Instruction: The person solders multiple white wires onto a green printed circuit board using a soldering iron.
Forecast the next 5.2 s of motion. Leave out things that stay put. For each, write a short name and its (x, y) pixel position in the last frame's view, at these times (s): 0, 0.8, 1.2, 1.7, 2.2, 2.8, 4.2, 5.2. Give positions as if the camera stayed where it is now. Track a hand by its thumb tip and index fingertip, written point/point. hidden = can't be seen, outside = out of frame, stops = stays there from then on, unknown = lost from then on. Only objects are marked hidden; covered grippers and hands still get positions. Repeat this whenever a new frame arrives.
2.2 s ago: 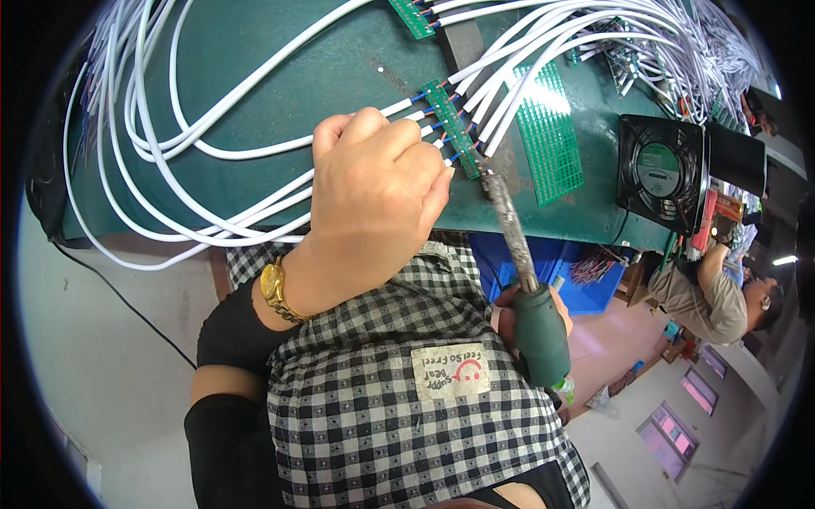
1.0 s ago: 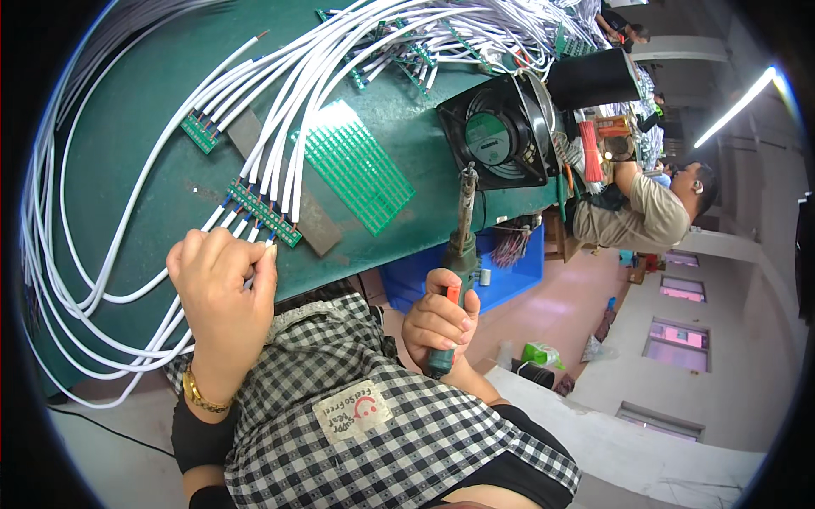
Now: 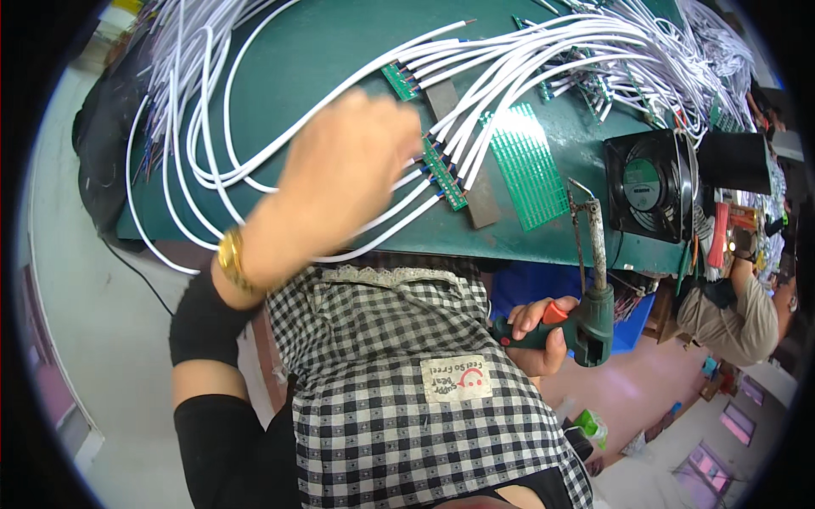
green soldering gun: (593, 312) (583, 295) (608, 265) (596, 275) (595, 278) (551, 326) (555, 352) (561, 335)
long green circuit board with white wires: (443, 173) (443, 173) (443, 173) (443, 173) (443, 173) (443, 173) (443, 173) (466, 196)
single white wire: (278, 141) (287, 154) (327, 230) (334, 236) (305, 236) (308, 239) stops
left hand: (405, 141)/(403, 133) (488, 124)/(500, 118) (474, 283)/(478, 275) (470, 287)/(472, 283) (446, 233)/(449, 233) (442, 220)/(443, 222) (440, 222)/(439, 226) (444, 206)/(452, 145)
right hand: (561, 332)/(560, 299) (536, 313)/(544, 284) (512, 285)/(562, 249) (502, 285)/(545, 251) (522, 277)/(555, 254) (499, 324)/(509, 312) (503, 347)/(510, 340) (516, 335)/(530, 316)

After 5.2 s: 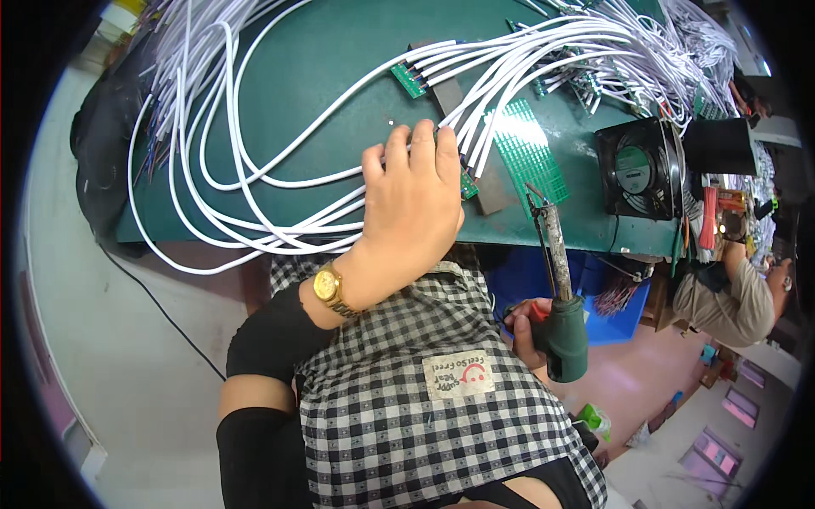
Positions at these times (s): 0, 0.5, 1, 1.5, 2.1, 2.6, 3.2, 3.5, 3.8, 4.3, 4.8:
green soldering gun: (564, 318) (558, 314) (585, 189) (614, 126) (653, 284) (643, 303) (649, 293) (637, 276) (602, 257) (575, 264) (523, 278)
long green circuit board with white wires: (463, 182) (462, 145) (444, 152) (465, 185) (434, 217) (409, 172) (424, 159) (424, 159) (424, 159) (423, 163) (415, 164)
bundle of white wires: (506, 76) (539, 78) (512, 92) (532, 98) (513, 103) (543, 67) (541, 67) (540, 64) (503, 88) stops
left hand: (441, 194)/(448, 132) (475, 164)/(486, 151) (440, 162)/(419, 140) (460, 191)/(467, 161) (525, 107)/(527, 110) (561, 59)/(556, 93) (556, 82)/(563, 55) (559, 72)/(568, 43) (392, 168)/(377, 142) (385, 155)/(377, 169) (384, 163)/(371, 179)
right hand: (519, 321)/(531, 301) (516, 307)/(534, 289) (531, 221)/(540, 180) (559, 161)/(565, 121) (599, 282)/(627, 259) (595, 298)/(620, 276) (599, 292)/(624, 269) (581, 286)/(603, 253) (546, 282)/(566, 245) (513, 291)/(536, 251) (477, 299)/(479, 278)

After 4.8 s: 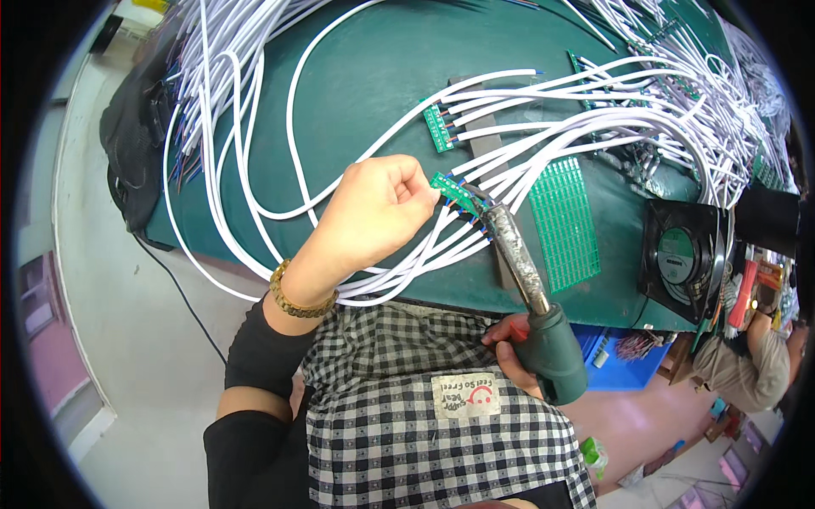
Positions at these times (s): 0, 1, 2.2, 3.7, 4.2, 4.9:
green soldering gun: (548, 331) (533, 333) (558, 308) (534, 300) (543, 302) (560, 311)
left hand: (430, 192)/(414, 208) (416, 190)/(412, 210) (410, 183)/(405, 198) (415, 198)/(399, 192) (419, 193)/(404, 189) (425, 192)/(409, 183)
right hand: (498, 342)/(506, 321) (493, 340)/(482, 330) (498, 331)/(507, 317) (495, 337)/(497, 317) (500, 335)/(504, 316) (507, 333)/(525, 305)

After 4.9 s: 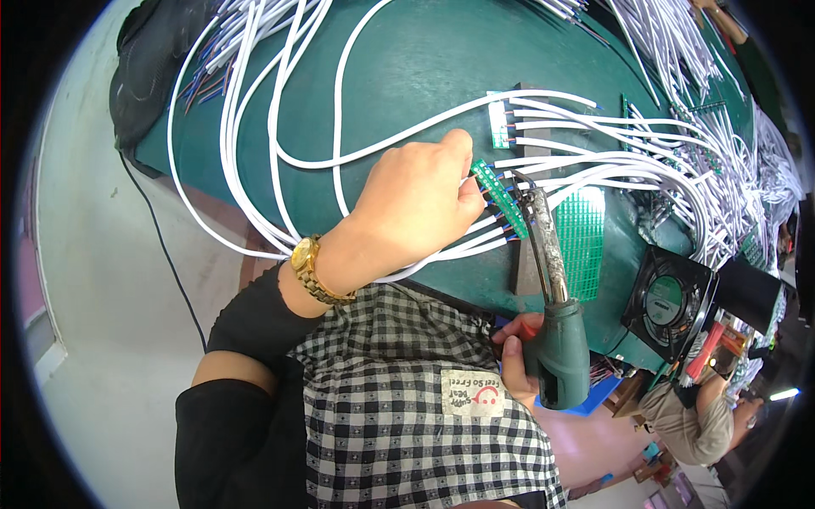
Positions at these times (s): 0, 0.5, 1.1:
green soldering gun: (560, 327) (569, 332) (566, 306)

